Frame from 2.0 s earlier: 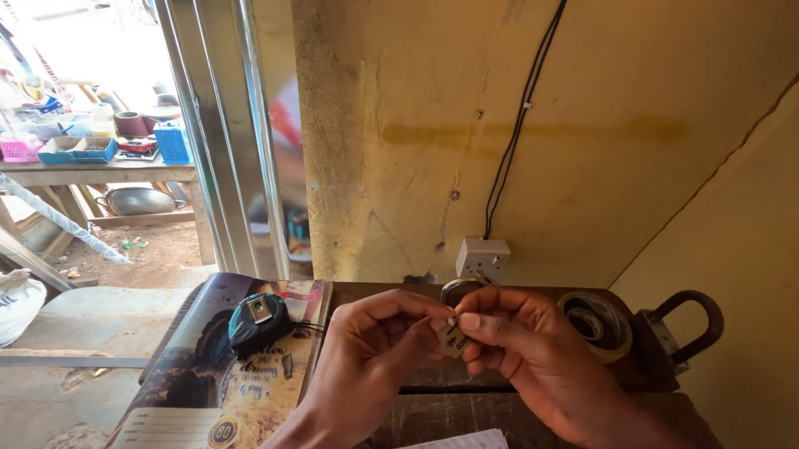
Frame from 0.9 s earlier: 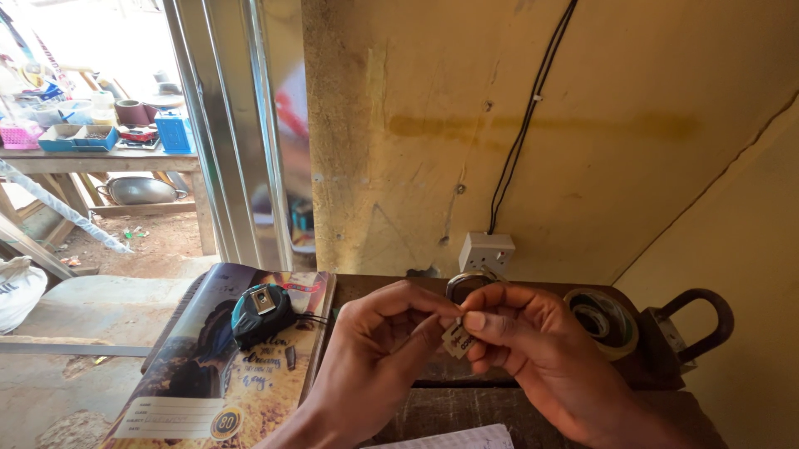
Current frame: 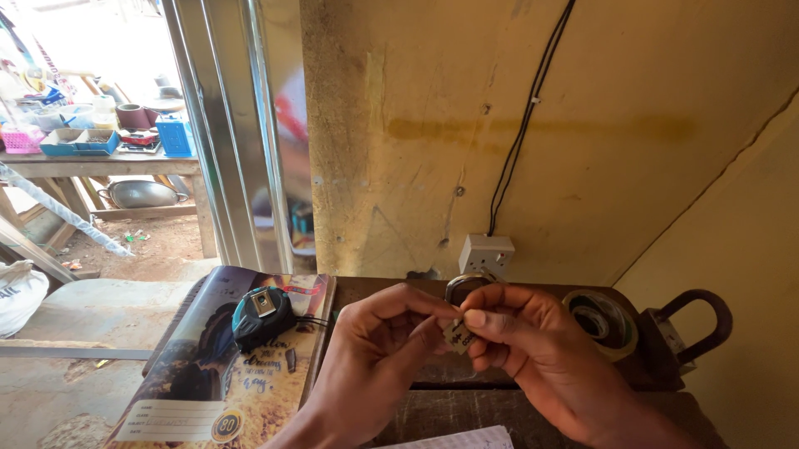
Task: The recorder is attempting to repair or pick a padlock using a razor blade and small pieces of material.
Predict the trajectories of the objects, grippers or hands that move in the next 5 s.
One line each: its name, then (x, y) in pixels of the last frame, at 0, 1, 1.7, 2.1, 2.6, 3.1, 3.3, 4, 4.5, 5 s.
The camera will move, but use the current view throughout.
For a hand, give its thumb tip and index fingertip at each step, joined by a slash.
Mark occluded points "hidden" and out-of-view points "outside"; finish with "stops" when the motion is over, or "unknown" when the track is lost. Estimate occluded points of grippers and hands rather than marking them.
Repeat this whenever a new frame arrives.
double-edge razor blade: (459, 335) (464, 326) (487, 278) (469, 298) (463, 301) stops
tiny thin piece of material: (448, 319) (451, 321) (427, 293) (426, 295) (427, 299) (438, 311) (447, 323) (446, 331) stops
left hand: (444, 328)/(457, 316) (446, 329)/(455, 314) (418, 297)/(423, 288) (417, 298)/(422, 288) (416, 303)/(426, 293) (433, 314)/(437, 301) (437, 320)/(442, 302) (439, 329)/(441, 310) (431, 336)/(427, 315) (433, 338)/(422, 323)
right hand: (483, 313)/(467, 311) (488, 305)/(471, 301) (510, 278)/(510, 274) (492, 331)/(482, 311) (478, 336)/(465, 321) (469, 332)/(462, 298) (465, 342)/(448, 309) (464, 342)/(452, 323) (460, 335)/(465, 323) (464, 340)/(456, 331)

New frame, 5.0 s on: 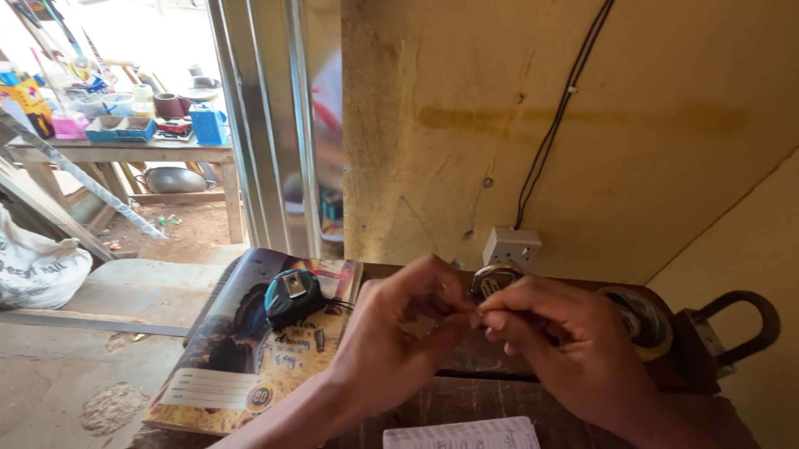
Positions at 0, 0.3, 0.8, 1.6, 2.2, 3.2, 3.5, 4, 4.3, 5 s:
left hand: (466, 322)/(455, 305) (465, 329)/(451, 311) (467, 320)/(459, 288) (473, 329)/(492, 297) (470, 333)/(481, 312) (438, 300)/(449, 285) (444, 348)/(458, 323) (442, 323)/(454, 314) (462, 304)/(458, 273) (476, 321)/(484, 309)
right hand: (496, 326)/(488, 317) (499, 329)/(496, 317) (480, 336)/(481, 317) (637, 298)/(639, 293) (649, 316)/(656, 321) (510, 269)/(510, 256) (525, 288)/(522, 269) (535, 285)/(535, 266) (489, 334)/(489, 300) (499, 327)/(496, 308)

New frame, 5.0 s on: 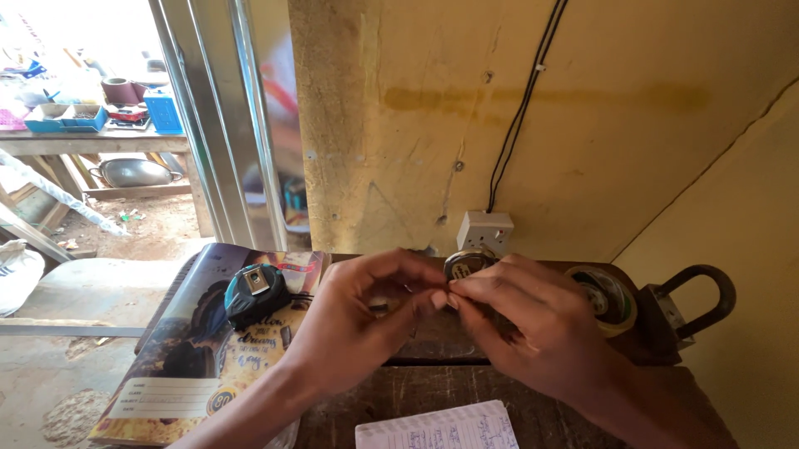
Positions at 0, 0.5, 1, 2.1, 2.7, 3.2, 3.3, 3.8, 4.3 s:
tiny thin piece of material: (447, 289) (443, 298) (440, 299) hidden (429, 297) (442, 301) (444, 301) (449, 314) (453, 310)
left hand: (438, 299)/(445, 287) (431, 318)/(430, 294) (420, 290)/(429, 317) (409, 274)/(412, 267) (425, 303)/(426, 264) (433, 311)/(436, 276) (436, 310)/(437, 280) (429, 324)/(428, 299) (441, 325)/(439, 331)
right hand: (462, 304)/(457, 285) (456, 315)/(456, 298) (450, 313)/(455, 299) (485, 263)/(481, 244) (452, 317)/(441, 288) (459, 306)/(457, 289) (461, 305)/(462, 293) (470, 324)/(463, 302) (459, 318)/(464, 298)

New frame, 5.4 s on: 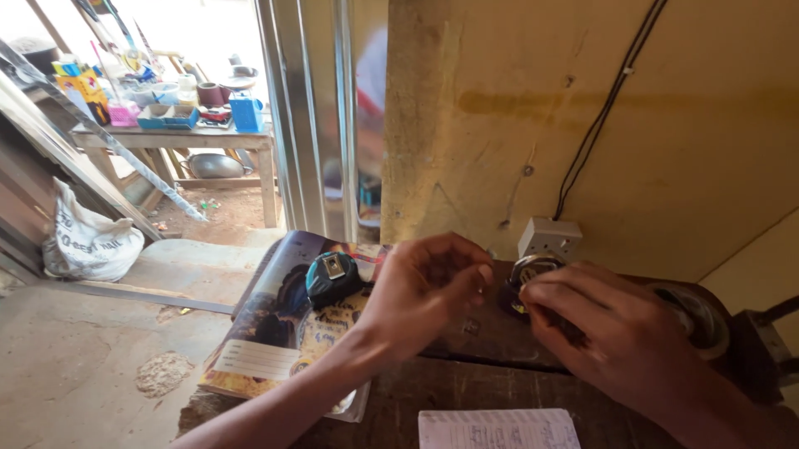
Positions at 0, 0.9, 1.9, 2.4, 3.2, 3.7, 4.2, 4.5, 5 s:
tiny thin piece of material: (488, 268) (488, 274) (500, 276) (507, 280) (520, 286) stops
left hand: (480, 276)/(489, 268) (479, 279)/(486, 274) (489, 284)/(498, 271) (502, 294)/(510, 283) (513, 295)/(520, 277) (508, 285)/(519, 279) stops
right hand: (536, 322)/(530, 296) (557, 290)/(557, 271) (544, 287)/(549, 271) (542, 290)/(533, 271) (547, 280)/(544, 269) stops

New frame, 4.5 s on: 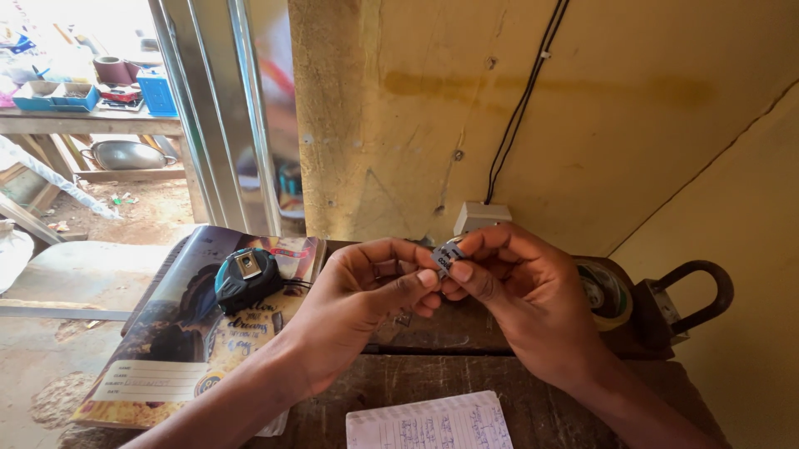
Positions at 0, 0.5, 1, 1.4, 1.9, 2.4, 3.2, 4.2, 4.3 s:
right hand: (464, 269)/(462, 258) (465, 273)/(462, 252) (462, 275)/(463, 253) (465, 280)/(463, 256) (462, 283)/(462, 261) (467, 280)/(468, 254) (458, 278)/(454, 254) (456, 279)/(445, 257) (456, 279)/(446, 257)

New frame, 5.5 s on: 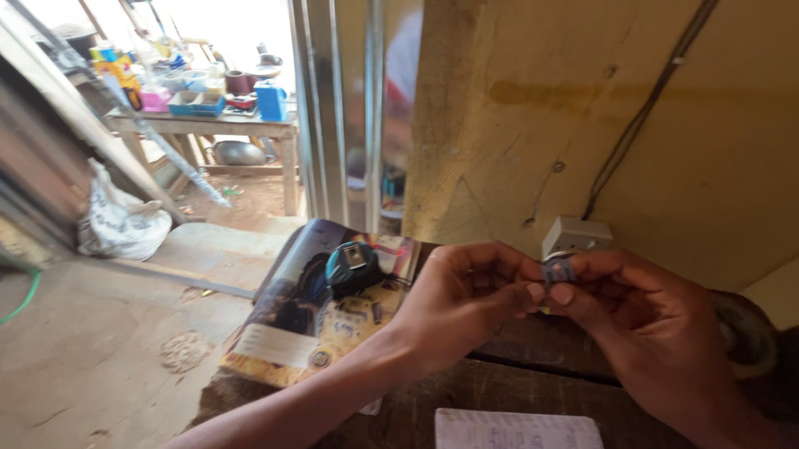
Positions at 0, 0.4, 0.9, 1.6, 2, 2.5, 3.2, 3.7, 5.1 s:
double-edge razor blade: (558, 271) (575, 259) (562, 269) (558, 274) (556, 280) (551, 285) (552, 278) (554, 269) (563, 272)
right hand: (568, 298)/(560, 274) (584, 282)/(580, 265) (568, 294)/(564, 274) (564, 300)/(561, 283) (565, 301)/(559, 285) (562, 307)/(555, 290) (559, 303)/(553, 285) (559, 295)/(554, 272) (570, 297)/(567, 277)

